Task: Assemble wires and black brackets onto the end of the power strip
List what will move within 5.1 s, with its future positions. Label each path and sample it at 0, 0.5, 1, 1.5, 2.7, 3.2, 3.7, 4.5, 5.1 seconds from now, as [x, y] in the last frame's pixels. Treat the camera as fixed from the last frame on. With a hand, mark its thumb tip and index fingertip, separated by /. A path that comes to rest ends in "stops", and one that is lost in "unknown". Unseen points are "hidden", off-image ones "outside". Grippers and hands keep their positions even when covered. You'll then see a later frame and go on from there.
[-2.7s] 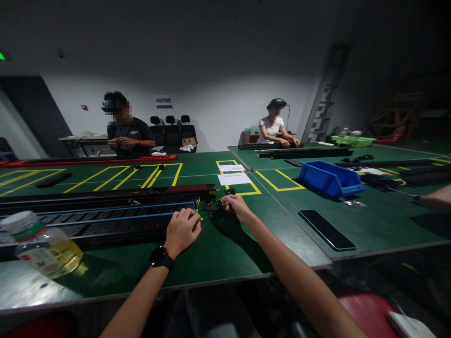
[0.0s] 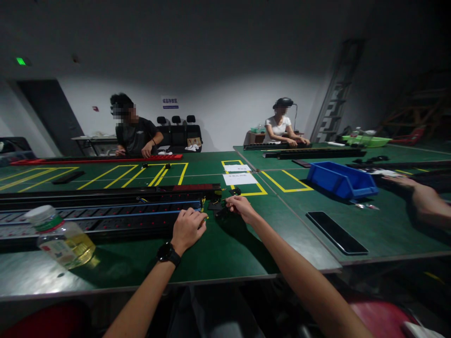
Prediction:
right hand: [226, 201]/[227, 202] [226, 201]/[226, 202] [226, 201]/[226, 202] [226, 201]/[226, 203] [225, 202]/[226, 203] [225, 202]/[226, 203] [226, 201]/[226, 203] [210, 199]/[209, 197] [206, 214]/[206, 212]

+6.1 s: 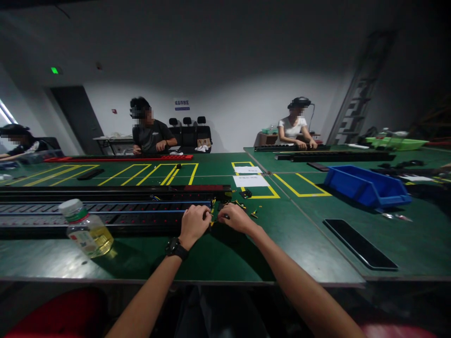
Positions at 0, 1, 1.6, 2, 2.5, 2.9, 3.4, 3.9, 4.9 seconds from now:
left hand: [207, 214]/[209, 216] [209, 212]/[208, 212] [208, 214]/[208, 215] [214, 217]/[213, 215] [213, 225]/[213, 219] stops

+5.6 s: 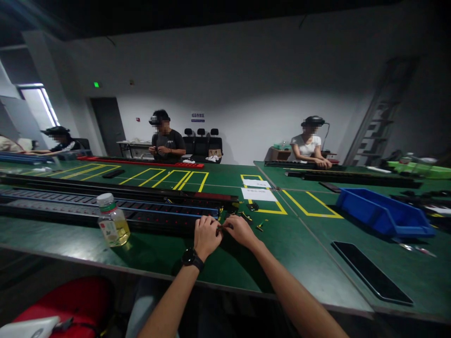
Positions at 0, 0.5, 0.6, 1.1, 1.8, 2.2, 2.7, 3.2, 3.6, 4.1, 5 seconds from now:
right hand: [227, 226]/[223, 229] [227, 227]/[223, 229] [227, 226]/[223, 229] [227, 226]/[222, 229] [226, 227]/[222, 230] [227, 227]/[223, 229] [235, 218]/[232, 212] [247, 210]/[247, 209] [254, 209]/[254, 210] [241, 220]/[239, 218] [242, 222]/[243, 225]

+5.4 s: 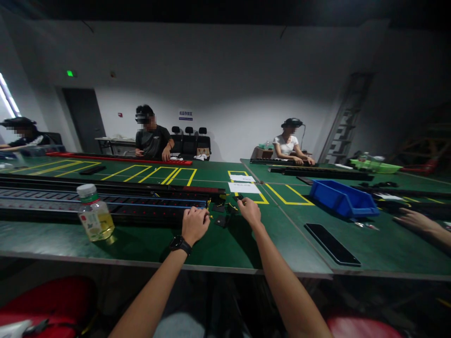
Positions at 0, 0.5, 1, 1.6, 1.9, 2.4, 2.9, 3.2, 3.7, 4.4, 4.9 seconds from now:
black end bracket with wires: [229, 211] [232, 211] [227, 211] [227, 214] [225, 216] [223, 217] [220, 218] [222, 217] [218, 217] [213, 218] [210, 219]
right hand: [239, 202]/[239, 206] [237, 212]/[234, 209] [227, 209]/[229, 210] [226, 212]/[231, 217] [225, 213]/[231, 222] [222, 214]/[229, 221] [220, 221]/[225, 216] [220, 223]/[225, 218] [216, 224]/[219, 219] [216, 219]/[217, 220] [215, 218]/[217, 220]

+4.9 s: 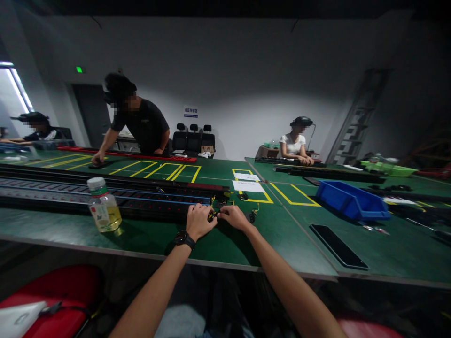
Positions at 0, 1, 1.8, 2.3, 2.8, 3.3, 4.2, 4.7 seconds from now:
right hand: [219, 215]/[220, 217] [219, 212]/[220, 215] [219, 213]/[218, 213] [219, 214]/[216, 209] [220, 213]/[217, 210] [221, 213]/[217, 210] [219, 213]/[219, 218] [218, 214]/[219, 216]

